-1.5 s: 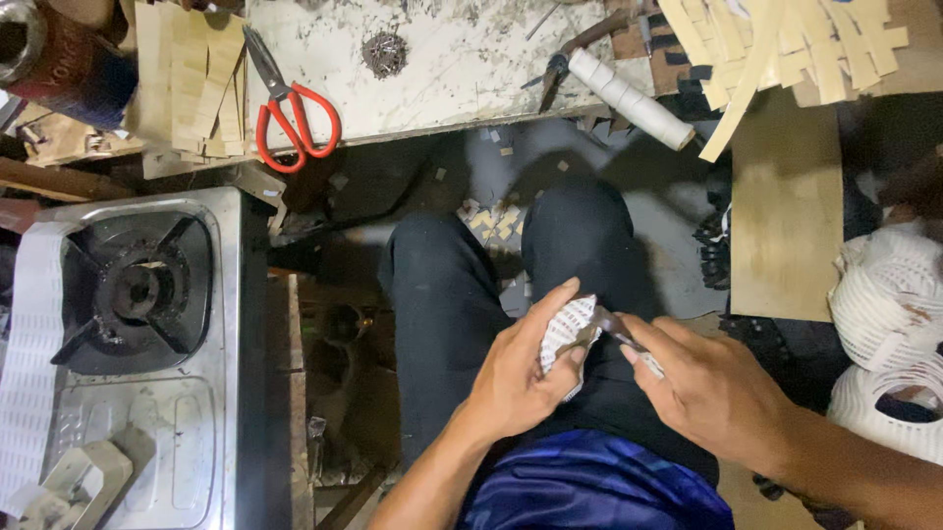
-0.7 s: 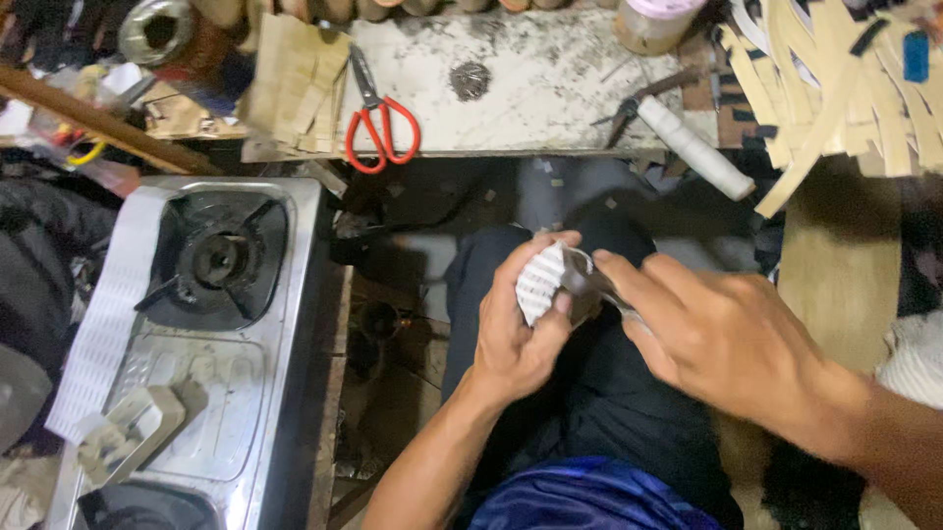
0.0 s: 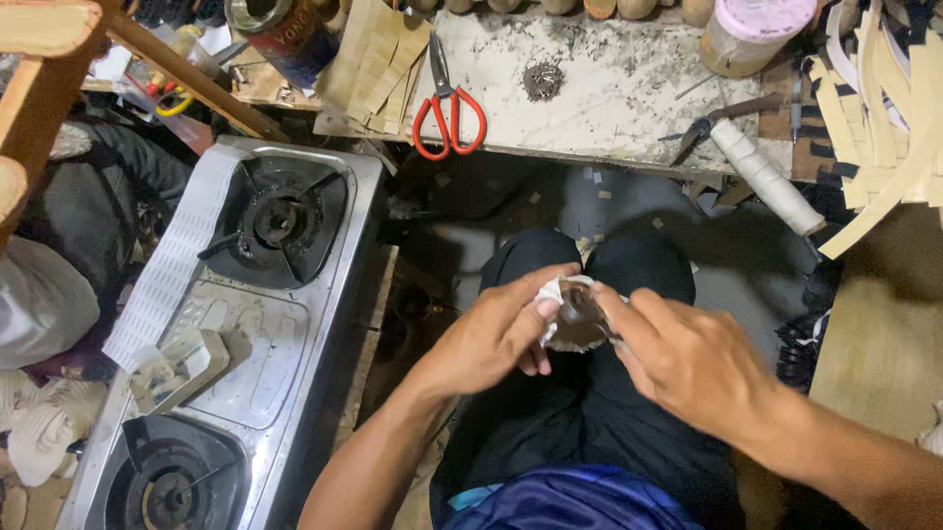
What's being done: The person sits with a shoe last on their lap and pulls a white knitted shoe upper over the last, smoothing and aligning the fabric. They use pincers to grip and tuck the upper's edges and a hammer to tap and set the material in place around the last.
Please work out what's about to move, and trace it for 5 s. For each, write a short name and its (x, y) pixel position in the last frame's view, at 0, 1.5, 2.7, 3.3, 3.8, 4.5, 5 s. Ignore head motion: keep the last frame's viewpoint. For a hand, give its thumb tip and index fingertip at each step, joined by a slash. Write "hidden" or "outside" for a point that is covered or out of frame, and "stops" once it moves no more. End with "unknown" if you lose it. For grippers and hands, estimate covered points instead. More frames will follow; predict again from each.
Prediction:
shoe last with white knitted upper: (570, 315) (586, 331) (587, 332) (581, 338) (579, 339) (576, 345) (573, 352)
pincers with white-wrapped handles: (609, 331) (646, 366) (644, 375) (628, 396) (604, 392) (598, 423) (587, 435)
left hand: (554, 302)/(574, 273) (590, 347)/(592, 295) (589, 363)/(595, 310) (571, 372)/(581, 329) (558, 364)/(567, 323) (554, 392)/(560, 347) (551, 398)/(555, 352)
right hand: (625, 353)/(600, 291) (648, 393)/(621, 357) (665, 406)/(625, 343) (620, 408)/(610, 380) (603, 409)/(597, 347) (597, 437)/(588, 385) (583, 440)/(583, 392)

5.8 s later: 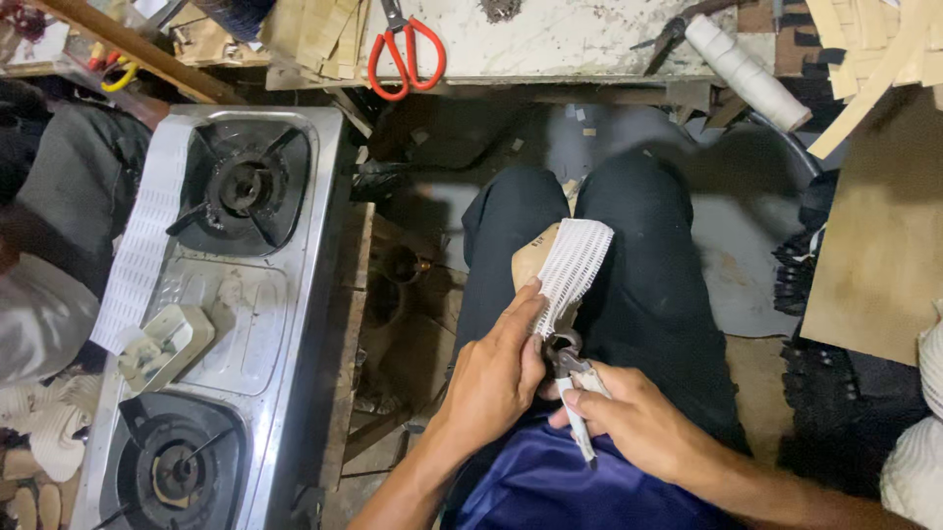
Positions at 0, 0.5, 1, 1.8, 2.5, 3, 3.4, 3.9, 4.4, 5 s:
shoe last with white knitted upper: (558, 284) (554, 277) (555, 270) (554, 265) (534, 303) (567, 265) (570, 269) (575, 271) (576, 276) (564, 281)
pincers with white-wrapped handles: (575, 392) (569, 370) (570, 365) (579, 345) (592, 374) (592, 374) (592, 374) (592, 374) (592, 374) (584, 372)
hammer with white-wrapped handle: (731, 60) (731, 60) (731, 60) (731, 60) (731, 60) (741, 46) (646, 238) (709, 207) (714, 57) (707, 32)
left hand: (532, 343)/(538, 296) (524, 329)/(530, 286) (526, 322)/(530, 284) (502, 295)/(515, 272) (512, 261)/(504, 251) (533, 150)/(594, 165) (545, 158)/(597, 174) (552, 164)/(598, 180) (581, 199)/(593, 172) (529, 217)/(557, 205)
right hand: (574, 392)/(553, 387) (563, 385)/(566, 391) (565, 379)/(563, 384) (552, 354)/(554, 352) (651, 259)/(661, 232) (736, 87)/(763, 40) (653, 278)/(672, 256) (665, 250)/(683, 227) (698, 108)/(724, 57) (602, 381)/(597, 359)

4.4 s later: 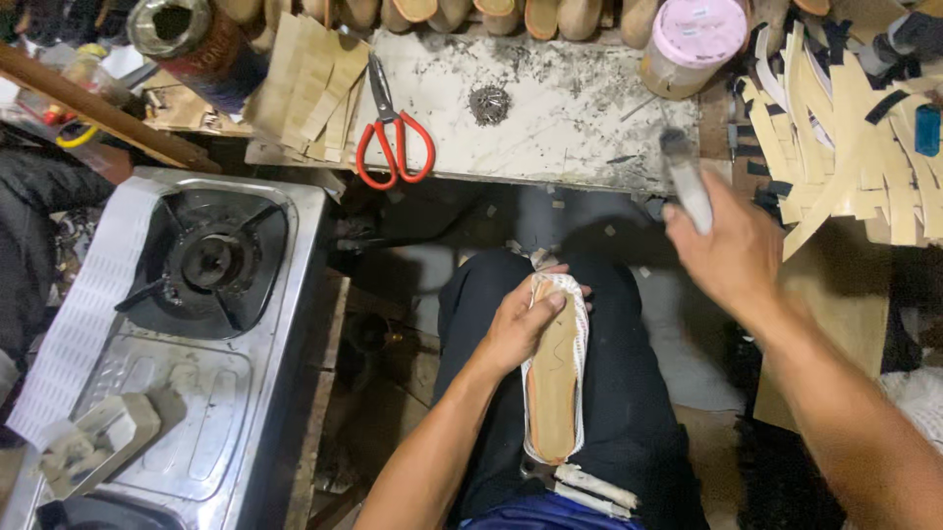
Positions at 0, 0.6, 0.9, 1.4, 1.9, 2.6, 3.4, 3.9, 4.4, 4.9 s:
shoe last with white knitted upper: (556, 368) (542, 369) (561, 370) (587, 389) (590, 388) (591, 385) (587, 384) stops
pincers with white-wrapped handles: (581, 486) (565, 474) (565, 472) (717, 428) (716, 410) (690, 368) (670, 375) (683, 387) (670, 387) (662, 376)
hammer with white-wrapped handle: (685, 181) (680, 159) stops
left hand: (561, 293)/(571, 263) (508, 303)/(535, 289) (569, 336)/(567, 289) (614, 362)/(598, 294) (633, 376)/(616, 310) (649, 386)/(634, 316) (639, 372)/(621, 305) (616, 363)/(622, 298) (622, 369)/(627, 307) (618, 370)/(613, 299)
right hand: (669, 217)/(691, 175) (579, 475)/(574, 449) (577, 488)/(559, 453) (704, 431)/(682, 383) (693, 422)/(688, 427) (722, 409)/(732, 409) (668, 386)/(660, 347) (658, 396)/(652, 369) (680, 403)/(655, 358) (664, 389)/(639, 340)

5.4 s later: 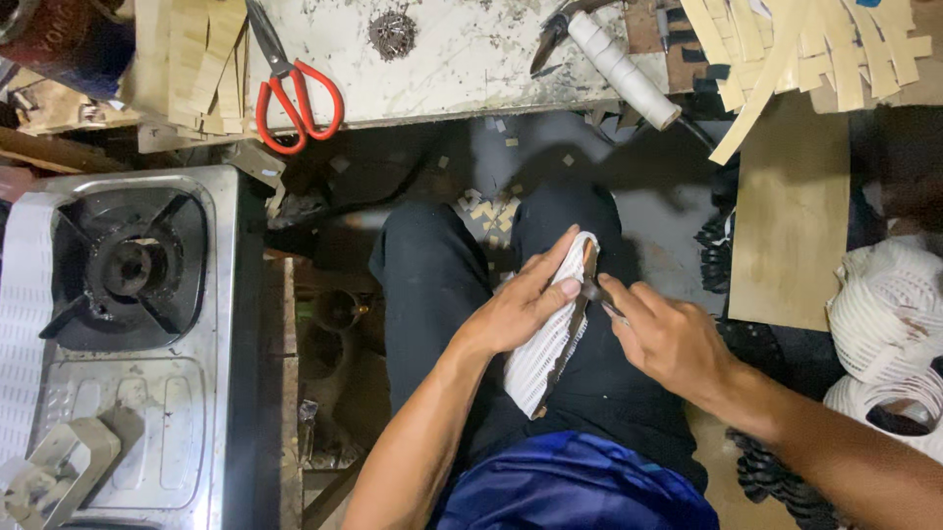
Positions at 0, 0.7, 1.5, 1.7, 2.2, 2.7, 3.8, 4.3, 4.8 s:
pincers with white-wrapped handles: (610, 306) (642, 293) (633, 291) (622, 294) (650, 287) (638, 285) (630, 289) (632, 299) (606, 301)
left hand: (574, 284)/(573, 229) (593, 302)/(584, 236) (590, 282)/(584, 226) (588, 275)/(589, 227) (605, 289)/(592, 234) (591, 279)/(586, 226) (592, 279)/(588, 227) (595, 274)/(588, 232) (584, 267)/(581, 235)
right hand: (613, 321)/(606, 276) (639, 313)/(639, 304) (638, 309)/(623, 266) (630, 314)/(620, 269) (660, 310)/(656, 294) (642, 297)/(619, 258) (643, 313)/(630, 261) (632, 316)/(623, 279) (606, 316)/(613, 265)

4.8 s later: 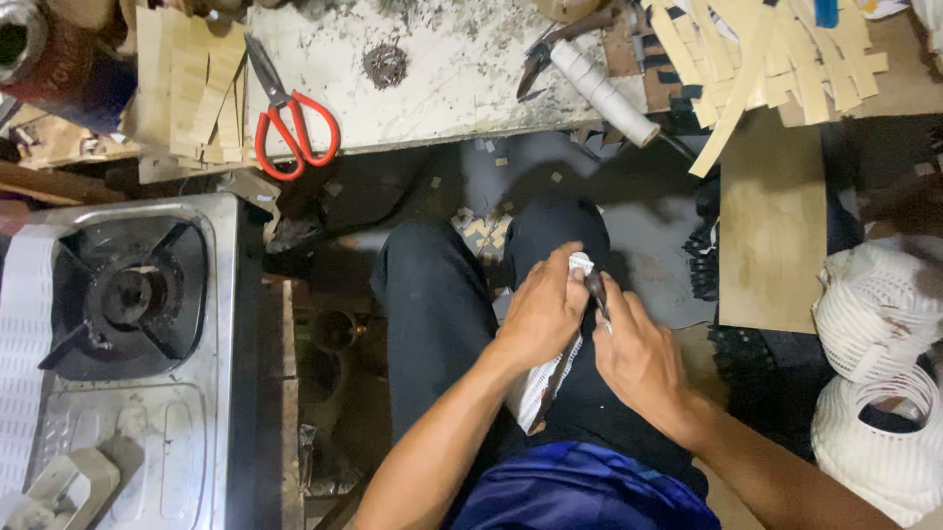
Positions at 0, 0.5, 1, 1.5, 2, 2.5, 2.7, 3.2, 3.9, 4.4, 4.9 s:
shoe last with white knitted upper: (548, 346) (545, 349) (545, 356) (542, 359) (524, 350) (522, 341) (520, 341) (517, 337) (524, 336) (535, 344) (536, 336)
pincers with white-wrapped handles: (601, 309) (590, 309) (604, 339) (594, 341) (583, 403) (603, 418) stops
hammer with white-wrapped handle: (591, 81) (591, 81) (591, 81) (591, 81) (591, 81) (580, 64) (635, 64) (706, 253) (568, 252) (599, 261) (635, 293)
left hand: (578, 277)/(574, 246) (567, 276)/(571, 249) (563, 304)/(563, 264) (549, 291)/(559, 272) (511, 279)/(518, 258) (506, 248)/(521, 236) (500, 252)/(519, 240) (493, 253)/(504, 231) (466, 233)/(530, 233) (467, 236)/(528, 224) (460, 234)/(517, 219)
right hand: (602, 325)/(605, 274) (588, 332)/(599, 281) (604, 349)/(600, 332) (594, 354)/(593, 331) (577, 406)/(572, 361) (587, 99)/(587, 59) (634, 121)/(649, 83) (627, 274)/(619, 275) (599, 297)/(608, 266) (601, 313)/(596, 282) (582, 329)/(578, 300)

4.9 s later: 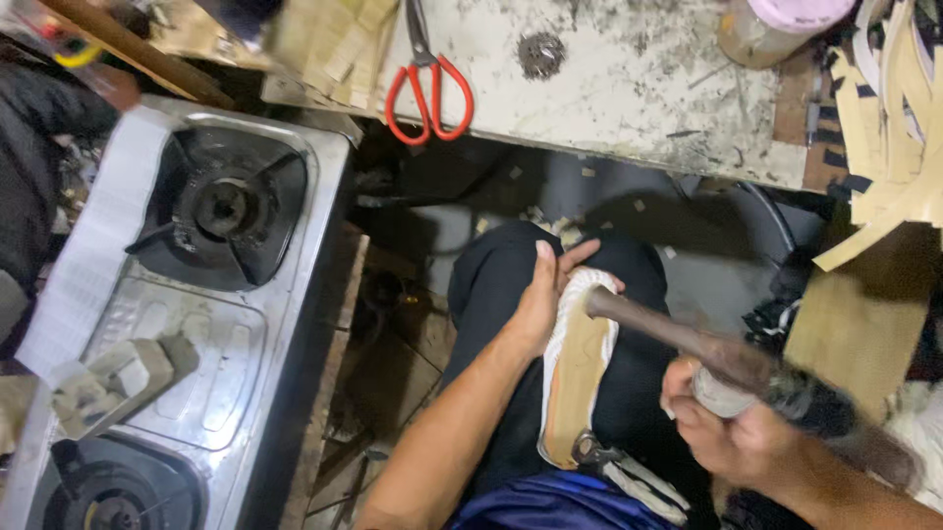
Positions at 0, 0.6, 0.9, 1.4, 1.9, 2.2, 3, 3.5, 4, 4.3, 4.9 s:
shoe last with white knitted upper: (579, 368) (581, 368) (578, 367) (570, 367) (559, 378) (552, 385) (544, 376) (555, 354) (597, 373) (589, 389) (581, 428)
pincers with white-wrapped handles: (628, 476) (628, 476) (628, 476) (628, 476) (628, 476) (628, 476) (628, 476) (639, 499) hidden hidden hidden
hammer with white-wrapped handle: (732, 386) (662, 354) (647, 323) (743, 353) (772, 382) (658, 369) (729, 174) stops
left hand: (540, 245)/(596, 245) (541, 238)/(605, 240) (556, 241)/(611, 252) (583, 265)/(608, 261) (557, 286)/(591, 285) (534, 288)/(568, 279) (510, 296)/(546, 294) (519, 271)/(553, 269) (526, 251)/(584, 230) (528, 258)/(590, 277) (539, 277)/(581, 278)
right hand: (647, 390)/(651, 359) (673, 396)/(674, 365) (648, 353)/(660, 334) (700, 375)/(706, 353) (708, 400)/(704, 358) (638, 391)/(642, 364) (607, 442)/(608, 416) (638, 486)/(626, 458) (616, 448)/(626, 385) (592, 466)/(621, 418) outside

